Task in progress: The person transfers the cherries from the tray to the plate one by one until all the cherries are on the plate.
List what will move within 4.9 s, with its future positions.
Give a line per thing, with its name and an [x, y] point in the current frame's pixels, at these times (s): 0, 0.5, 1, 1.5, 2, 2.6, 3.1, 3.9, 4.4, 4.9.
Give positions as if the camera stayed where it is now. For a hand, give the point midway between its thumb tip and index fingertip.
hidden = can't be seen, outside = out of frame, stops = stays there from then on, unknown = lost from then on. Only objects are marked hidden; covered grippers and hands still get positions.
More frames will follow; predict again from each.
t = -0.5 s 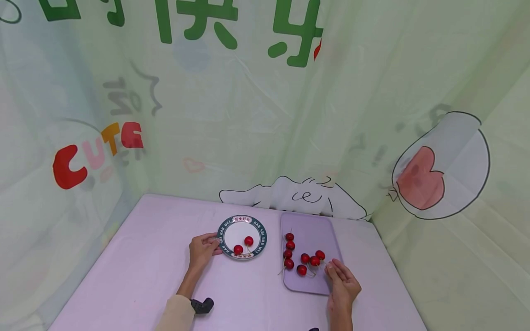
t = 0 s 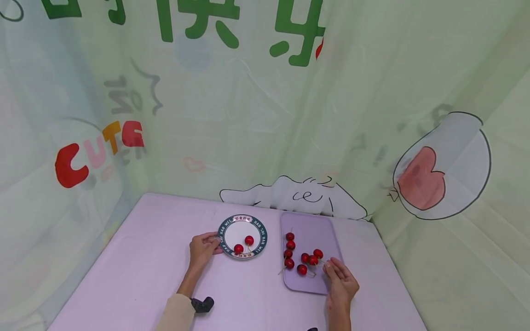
pair of red cherries: [316, 257] [313, 255] [308, 253] [305, 253] [299, 252] [291, 249] [286, 249] [276, 248] [273, 248] [269, 248]
right hand: [340, 257] [337, 255] [334, 253] [330, 253] [324, 252] [316, 250] [310, 249] [302, 248] [297, 248] [294, 247]

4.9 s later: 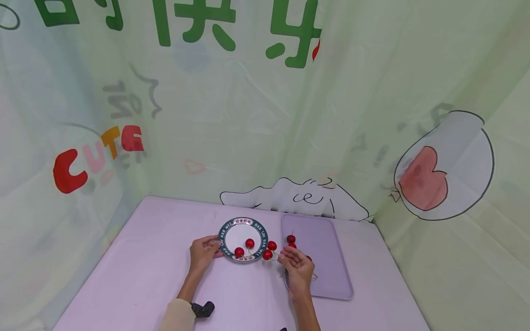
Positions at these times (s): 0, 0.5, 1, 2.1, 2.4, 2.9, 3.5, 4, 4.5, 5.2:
pair of red cherries: [270, 250] [266, 249] [262, 250] [258, 251] [256, 251] [253, 250] stops
right hand: [295, 250] [290, 249] [287, 248] [281, 249] [278, 250] [275, 250] [271, 253] [269, 254] [269, 254] [278, 251]

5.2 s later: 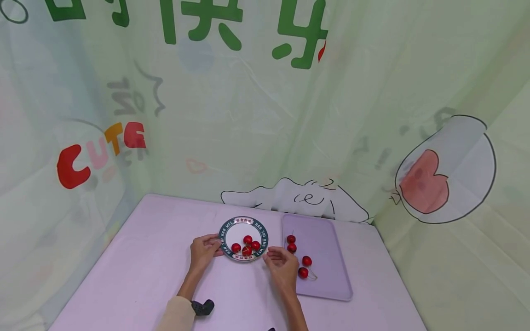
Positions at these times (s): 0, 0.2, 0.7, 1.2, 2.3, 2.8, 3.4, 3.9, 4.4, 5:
right hand: [279, 251] [284, 250] [294, 250] [305, 251] [321, 253] [329, 257] [333, 261] [332, 267] [328, 272] [327, 274]

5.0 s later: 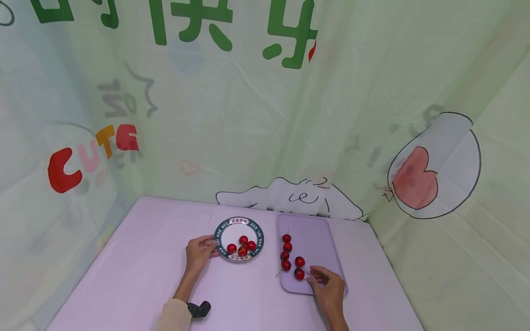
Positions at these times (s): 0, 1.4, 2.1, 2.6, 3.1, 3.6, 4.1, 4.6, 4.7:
right hand: [322, 272] [324, 266] [325, 266] [325, 265] [324, 264] [324, 262] stops

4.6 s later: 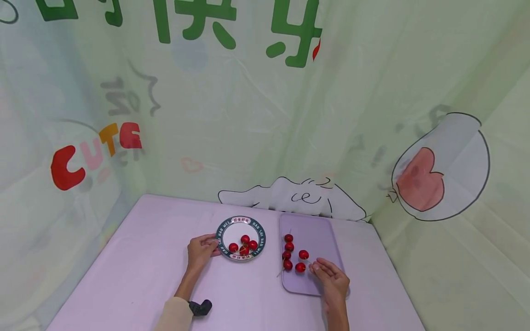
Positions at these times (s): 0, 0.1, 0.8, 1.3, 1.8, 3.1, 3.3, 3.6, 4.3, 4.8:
pair of red cherries: [302, 261] [302, 260] [301, 259] [299, 257] [294, 255] [284, 249] [283, 250] [281, 248] [271, 245] [265, 244]
right hand: [326, 260] [326, 260] [325, 257] [323, 256] [320, 254] [310, 248] [308, 248] [306, 247] [298, 243] [290, 241]

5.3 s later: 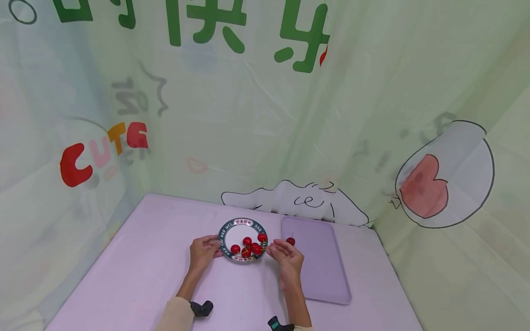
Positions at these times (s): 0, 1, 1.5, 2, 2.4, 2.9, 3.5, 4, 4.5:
pair of red cherries: [260, 244] [254, 241] [250, 237] [246, 238] [244, 238] stops
right hand: [286, 242] [277, 238] [272, 234] [269, 233] [265, 235] [262, 235] [259, 239] [259, 239] [264, 239]

